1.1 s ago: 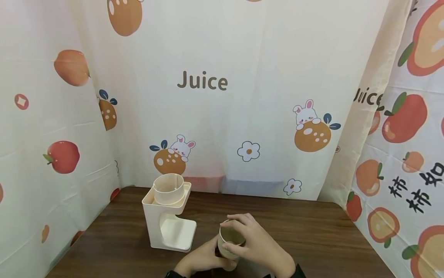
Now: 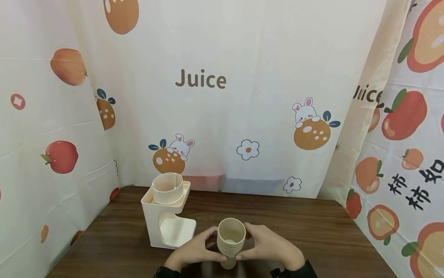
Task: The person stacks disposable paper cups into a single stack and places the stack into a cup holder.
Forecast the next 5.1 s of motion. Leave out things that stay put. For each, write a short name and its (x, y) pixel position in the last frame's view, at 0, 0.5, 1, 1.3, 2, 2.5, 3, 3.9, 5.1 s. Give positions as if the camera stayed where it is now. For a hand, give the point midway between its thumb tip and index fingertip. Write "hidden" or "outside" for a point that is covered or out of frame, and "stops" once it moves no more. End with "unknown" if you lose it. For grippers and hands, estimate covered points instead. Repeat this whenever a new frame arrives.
beige paper cup: (232, 232) (231, 230) (231, 227) (231, 222) (227, 199) (218, 186) (193, 160) (170, 157) (167, 168)
stack of beige paper cups: (230, 244) (230, 242) (230, 238) (230, 233) (226, 210) (216, 197) (192, 173) (169, 169) (167, 178)
left hand: (226, 247) (225, 243) (225, 240) (225, 235) (220, 214) (210, 201) (186, 178) (163, 171) (160, 180)
right hand: (237, 246) (234, 247) (234, 241) (234, 238) (231, 214) (223, 198) (198, 177) (173, 173) (173, 181)

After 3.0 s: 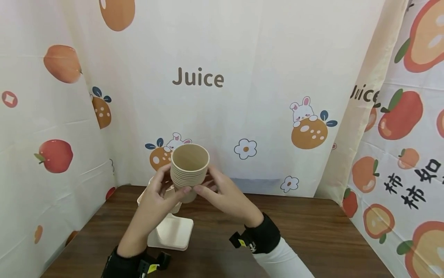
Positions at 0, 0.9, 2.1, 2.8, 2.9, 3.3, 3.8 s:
beige paper cup: (190, 160) (166, 156) (163, 168) (163, 170) (164, 170) (164, 173) (164, 178)
stack of beige paper cups: (189, 173) (166, 168) (164, 177) (164, 178) (164, 178) (164, 180) (165, 184)
left hand: (183, 178) (160, 171) (156, 180) (156, 175) (156, 175) (156, 179) (157, 183)
right hand: (195, 177) (169, 172) (170, 181) (169, 174) (170, 174) (169, 178) (170, 181)

